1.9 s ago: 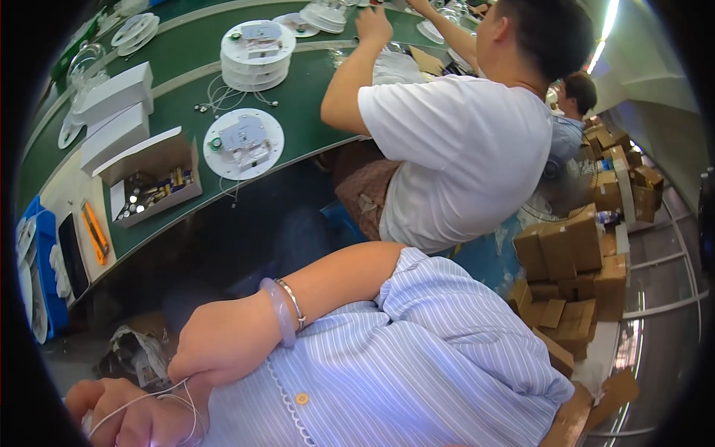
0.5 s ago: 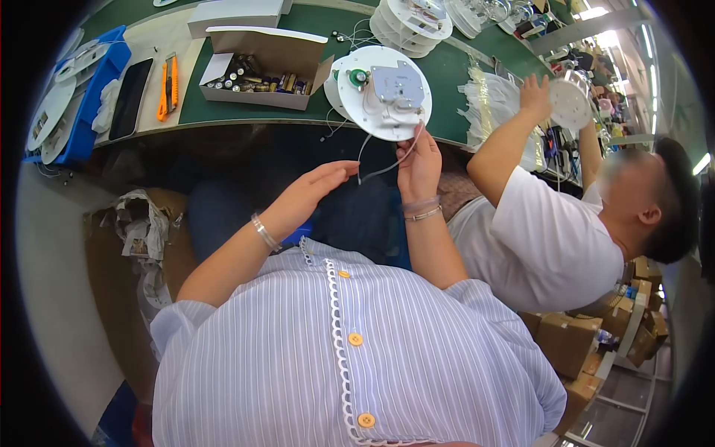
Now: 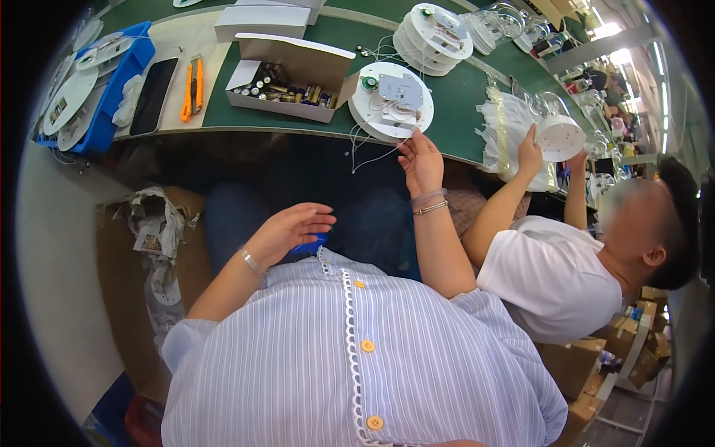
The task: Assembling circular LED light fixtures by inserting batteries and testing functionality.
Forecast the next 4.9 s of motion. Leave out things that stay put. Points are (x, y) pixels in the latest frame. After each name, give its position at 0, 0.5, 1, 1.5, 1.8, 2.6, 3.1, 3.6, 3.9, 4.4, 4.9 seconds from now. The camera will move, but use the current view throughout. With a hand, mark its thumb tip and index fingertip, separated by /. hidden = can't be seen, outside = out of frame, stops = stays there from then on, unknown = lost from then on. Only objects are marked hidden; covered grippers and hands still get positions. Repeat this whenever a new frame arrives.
white round LED base plate: hidden hidden hidden hidden hidden (151, 365) (178, 357) (80, 293) (131, 168) (218, 197) (174, 190)
gold and blue AA battery: hidden hidden hidden hidden hidden hidden hidden (311, 64) (322, 87) (330, 144) (360, 175)
left hand: (314, 209)/(329, 210) (131, 258)/(134, 247) (226, 338)/(213, 333) (199, 317)/(194, 330) (211, 320)/(212, 323) (152, 376)/(150, 379) (169, 365)/(167, 367) (84, 334)/(85, 327) (92, 205)/(101, 182) (161, 187)/(183, 168) (136, 145)/(150, 143)
right hand: (418, 130)/(412, 132) (423, 174)/(420, 183) (389, 191)/(395, 198) (381, 210)/(381, 209) (371, 215)/(372, 214) (290, 76)/(293, 70) (287, 82)/(293, 74) (292, 70)/(306, 68) (322, 92)/(313, 98) (299, 145)/(279, 159) (336, 175)/(335, 188)

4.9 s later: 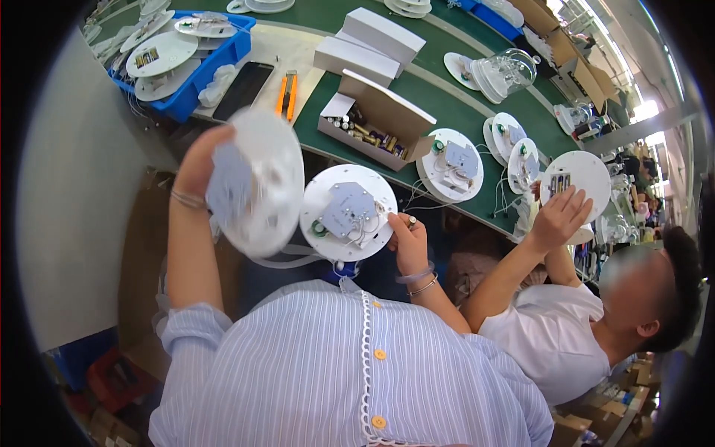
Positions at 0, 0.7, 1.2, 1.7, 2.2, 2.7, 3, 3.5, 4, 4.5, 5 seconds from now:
white round LED base plate: (257, 183) (296, 91) (294, 98) stops
white round LED base plate: (349, 212) (364, 247) (401, 205) (403, 200) (359, 196) (368, 206) (370, 211) (369, 219) (370, 220) (354, 216) (326, 206)
gold and blue AA battery: (412, 221) (421, 262) (460, 248) (442, 268) (408, 256) (411, 233) (437, 232) (405, 230) (379, 231) (361, 230) (332, 216)
left hand: (228, 129)/(240, 133) (308, 54)/(289, 47) (362, 211)/(349, 167) (376, 210)/(342, 165) (326, 192)/(347, 178) (332, 201)/(352, 191) (333, 202)/(354, 194) (339, 199)/(357, 195) (337, 203)/(356, 198) (320, 210)/(339, 202) (287, 192)/(309, 185)
right hand: (392, 216)/(388, 227) (401, 255)/(400, 269) (444, 232)/(436, 247) (430, 239)/(430, 236) (397, 257)/(404, 233) (427, 235)/(415, 225) (458, 225)/(434, 219) (403, 235)/(413, 226) (392, 226)/(422, 183) (365, 229)/(387, 189) (373, 134)/(379, 130)

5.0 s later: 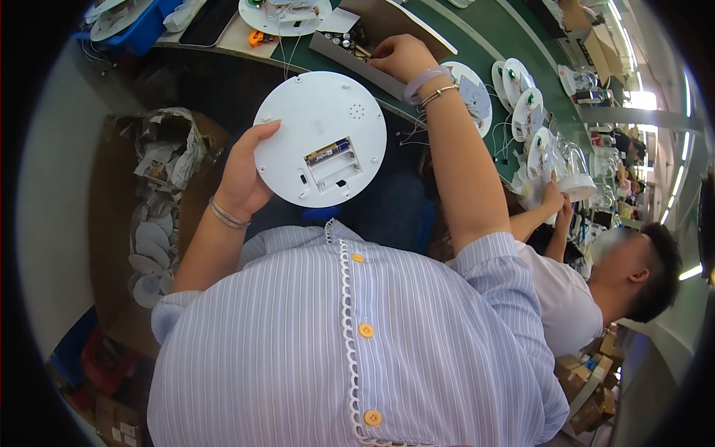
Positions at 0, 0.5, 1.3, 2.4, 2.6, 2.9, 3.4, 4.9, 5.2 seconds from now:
white round LED base plate: (320, 139) (339, 136) (372, 130) (403, 141) (405, 142) (409, 146) (384, 142) (288, 105) (301, 114)
gold and blue AA battery: (327, 151) (347, 147) (388, 142) (407, 153) (409, 155) (408, 158) (376, 153) (285, 116) (298, 126)
gold and blue AA battery: hidden (408, 90) (407, 160) (405, 167) (405, 168) (407, 171) (376, 166) (286, 131) (300, 139)
left hand: (273, 123)/(299, 114) (296, 116)/(324, 111) (342, 129)/(358, 117) (388, 143)/(385, 121) (391, 151)/(384, 122) (395, 169)/(394, 133) (354, 158)/(351, 118) (270, 127)/(269, 105) (283, 135)/(282, 112)
right hand: (374, 59)/(380, 56) (412, 103)/(413, 90) (401, 165)/(406, 154) (452, 156)/(432, 145) (456, 158)/(438, 146) (453, 164)/(438, 155) (426, 162)/(415, 152) (379, 65)/(377, 63) (384, 61)/(383, 64)

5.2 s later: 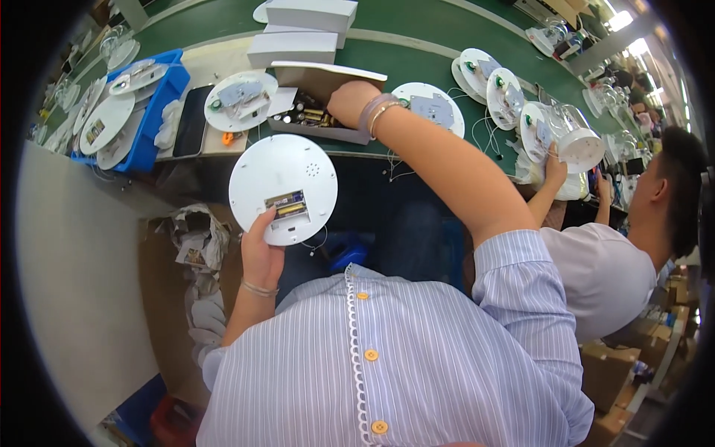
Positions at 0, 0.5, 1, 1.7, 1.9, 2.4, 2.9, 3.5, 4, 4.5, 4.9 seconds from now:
white round LED base plate: (283, 189) (282, 188) (302, 175) (323, 184) (329, 185) (325, 181) (325, 181) (327, 178) (318, 176) (146, 202) (168, 246)
gold and blue AA battery: (284, 199) (286, 194) (311, 180) (333, 190) (333, 192) (334, 186) (334, 187) (336, 186) (328, 188) hidden hidden
gold and blue AA battery: (288, 209) (291, 204) (315, 193) (326, 202) (330, 205) (337, 198) (338, 199) (340, 198) (332, 200) hidden hidden
gold and blue AA battery: hidden (347, 109) (334, 184) (328, 216) (341, 218) (358, 207) (356, 208) (349, 208) (331, 214) hidden hidden
left hand: (271, 211)/(269, 191) (273, 208)/(279, 192) (282, 186)/(302, 175) (308, 195)/(324, 188) (315, 196)/(329, 187) (309, 195)/(320, 183) (311, 196)/(322, 182) (313, 195)/(323, 180) (304, 200)/(316, 185) (136, 268)/(135, 210) (182, 241)/(192, 181)
right hand: (344, 111)/(346, 113) (360, 113)/(357, 105) (345, 201)/(343, 185) (333, 226)/(331, 210) (342, 226)/(339, 210) (374, 210)/(373, 196) (376, 212)/(377, 197) (372, 196)/(393, 147) (347, 208)/(362, 160) (331, 275)/(327, 276) (399, 262)/(397, 274)

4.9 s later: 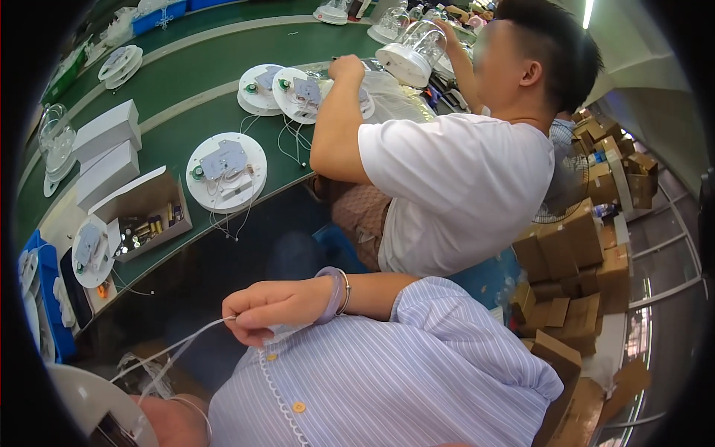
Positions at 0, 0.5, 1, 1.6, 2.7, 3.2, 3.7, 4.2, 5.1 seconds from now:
white round LED base plate: (93, 250) (93, 250) (93, 250) (93, 250) (93, 250) (93, 250) (92, 244) (101, 342) (172, 299)
white round LED base plate: (98, 411) (112, 420) (107, 411) (215, 269) (242, 144) (250, 137) (215, 166) stops
left hand: (113, 402)/(89, 356) (112, 394)/(91, 351) (94, 390)/(75, 350) (176, 277)/(218, 261) (220, 278)/(225, 266) (119, 293)/(108, 283) (75, 262)/(78, 267) (99, 329)/(105, 307) (186, 294)/(206, 295)
right hand: (243, 327)/(256, 334) (243, 353)/(230, 345) (242, 362)/(229, 355) (260, 223)/(244, 173) (254, 121)/(257, 125) (265, 118)/(277, 114) (182, 211)/(172, 195) (167, 207)/(172, 197) (163, 246)/(163, 245)

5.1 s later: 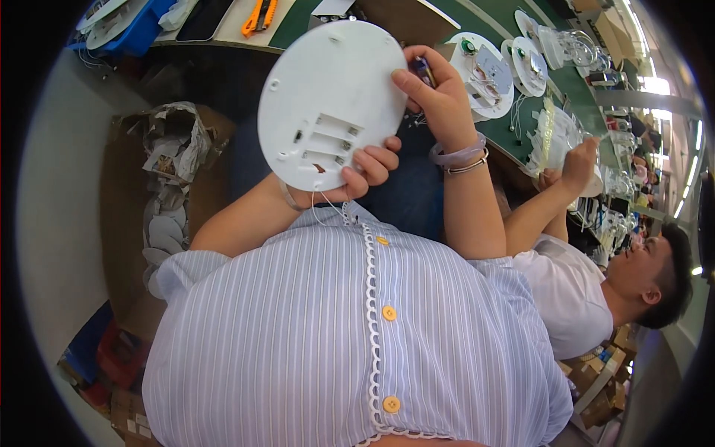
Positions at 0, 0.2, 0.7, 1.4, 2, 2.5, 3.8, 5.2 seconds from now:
white round LED base plate: (333, 105) (363, 110) (377, 96) (369, 99) (363, 102) hidden (362, 104) (371, 115)
gold and blue AA battery: (423, 73) (453, 92) (478, 98) (393, 120) (366, 117) hidden (369, 116) (378, 129)
gold and blue AA battery: hidden hidden hidden hidden hidden hidden (427, 133) (391, 141)
left hand: (362, 117)/(391, 141) (351, 96)/(398, 121) (342, 83)/(364, 79) unknown
right hand: (403, 67)/(398, 65) (432, 94)/(430, 89) (476, 100)/(476, 87) (409, 130)/(425, 103) (388, 120)/(412, 84) (364, 26)/(363, 16) (440, 135)/(439, 111) (397, 154)/(398, 134)

